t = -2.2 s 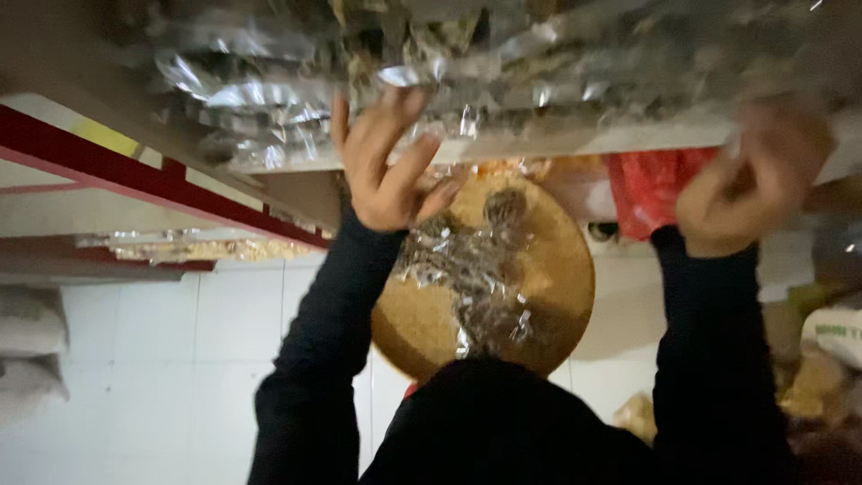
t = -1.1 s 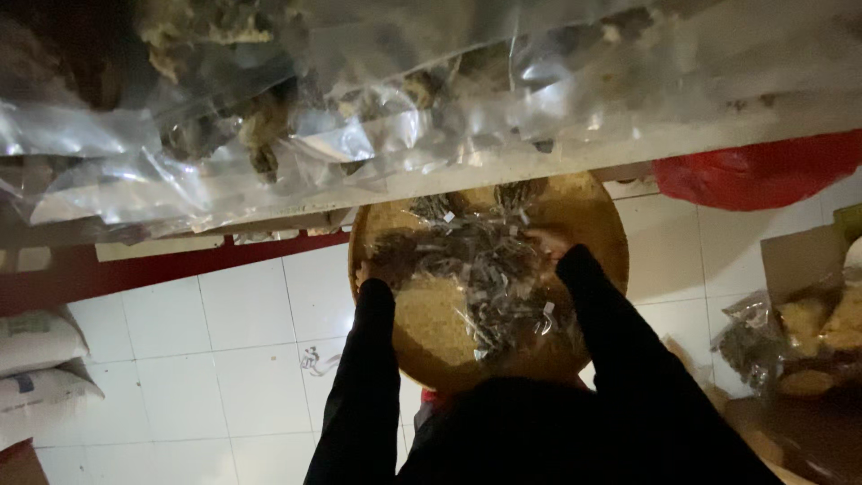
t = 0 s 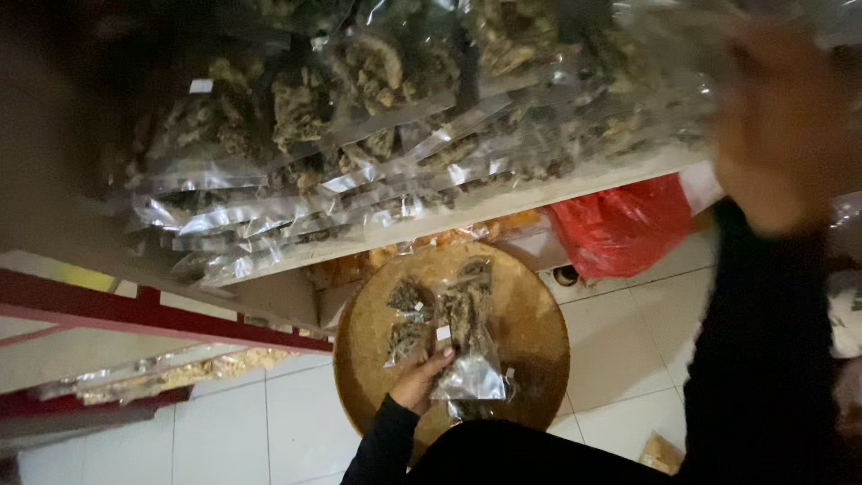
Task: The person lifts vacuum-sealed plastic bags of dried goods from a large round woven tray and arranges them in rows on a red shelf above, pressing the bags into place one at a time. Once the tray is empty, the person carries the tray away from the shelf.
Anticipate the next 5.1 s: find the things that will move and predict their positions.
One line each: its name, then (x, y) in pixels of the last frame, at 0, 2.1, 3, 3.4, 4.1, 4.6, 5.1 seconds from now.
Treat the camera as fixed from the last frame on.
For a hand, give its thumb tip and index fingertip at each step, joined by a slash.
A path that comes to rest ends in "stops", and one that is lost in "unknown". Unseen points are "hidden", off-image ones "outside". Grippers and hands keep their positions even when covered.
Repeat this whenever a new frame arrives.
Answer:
clear bag of dried goods: (464, 388) (464, 388) (449, 397) (450, 374) (440, 381) (343, 340) (145, 111)
clear bag of dried goods: (505, 380) (505, 380) (495, 353) (438, 342) (480, 365) (445, 299) (300, 37)
left hand: (449, 353)/(434, 323) (442, 376)/(431, 367) (450, 418)/(448, 410) (445, 372)/(440, 386) (447, 385)/(454, 385) (328, 365)/(334, 349) (82, 93)/(110, 90)
right hand: (717, 89)/(730, 59) (603, 257)/(643, 221) (504, 365)/(497, 328) (446, 349)/(453, 306) (480, 366)/(484, 341) (479, 296)/(461, 260) (309, 11)/outside

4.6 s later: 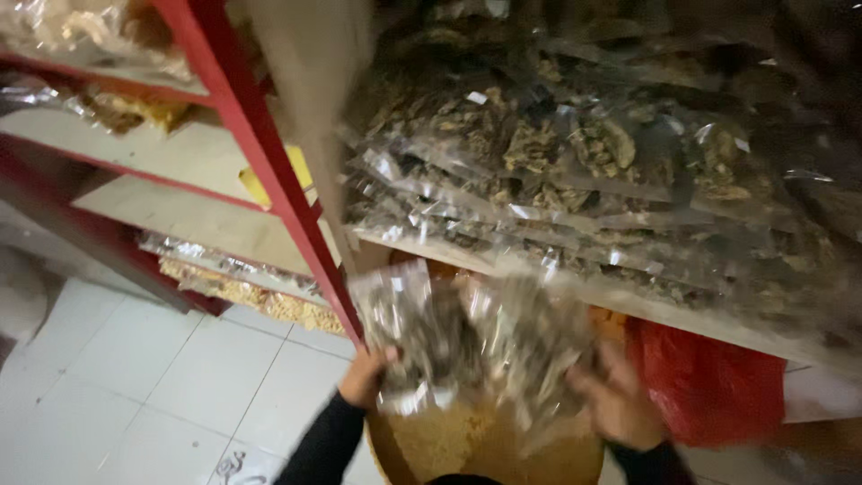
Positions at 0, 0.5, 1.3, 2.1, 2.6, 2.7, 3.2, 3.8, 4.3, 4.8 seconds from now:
clear bag of dried goods: (420, 337) (416, 91) (440, 84) (415, 82) (418, 101) (419, 107) (417, 100) (372, 92) (385, 108) hidden
clear bag of dried goods: (536, 353) (547, 97) (527, 124) (525, 118) (532, 122) stops
left hand: (394, 351)/(400, 341) (398, 62)/(397, 67) (412, 66)/(397, 37) (399, 101)/(395, 52) (438, 150)/(465, 122) (480, 188)/(503, 170) (397, 124)/(409, 100) (342, 130)/(347, 76) (406, 166)/(368, 82) (423, 362)/(418, 335)
right hand: (572, 367)/(567, 328) (565, 84)/(595, 72) (695, 100)/(701, 91) (513, 154)/(503, 121) (521, 173)/(514, 135) (530, 189)/(519, 163) (704, 178)/(710, 183) (456, 113)/(443, 92) (447, 178)/(443, 117) (540, 394)/(551, 375)

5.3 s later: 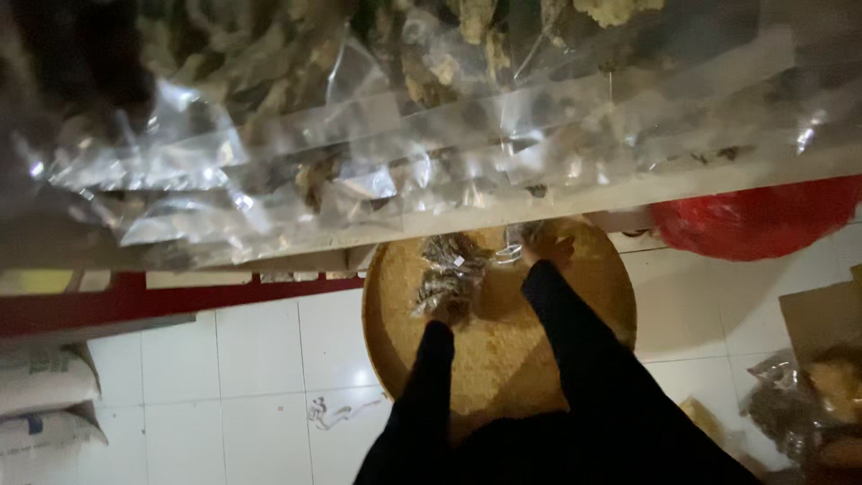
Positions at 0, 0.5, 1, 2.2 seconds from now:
small clear bag of dried goods: (525, 240) (518, 248) (462, 269) hidden
small clear bag of dried goods: (442, 296) (423, 304) (438, 272) (433, 336)
left hand: (449, 280)/(437, 280) (429, 306)/(428, 304) (434, 278)/(440, 269) (418, 355)/(426, 346)
right hand: (516, 227)/(563, 223) (508, 256)/(532, 228) (456, 261)/(448, 261) outside

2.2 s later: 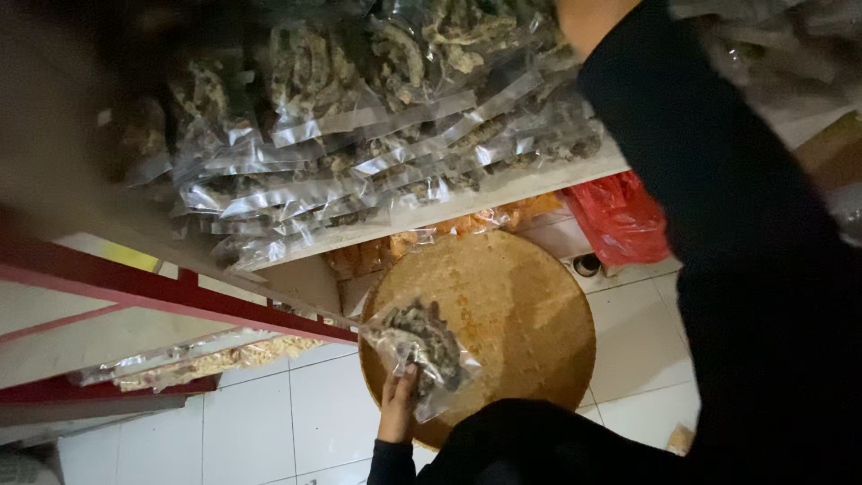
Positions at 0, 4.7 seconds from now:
round woven tray: (478, 337) (455, 394)
left hand: (410, 369)/(417, 366) outside

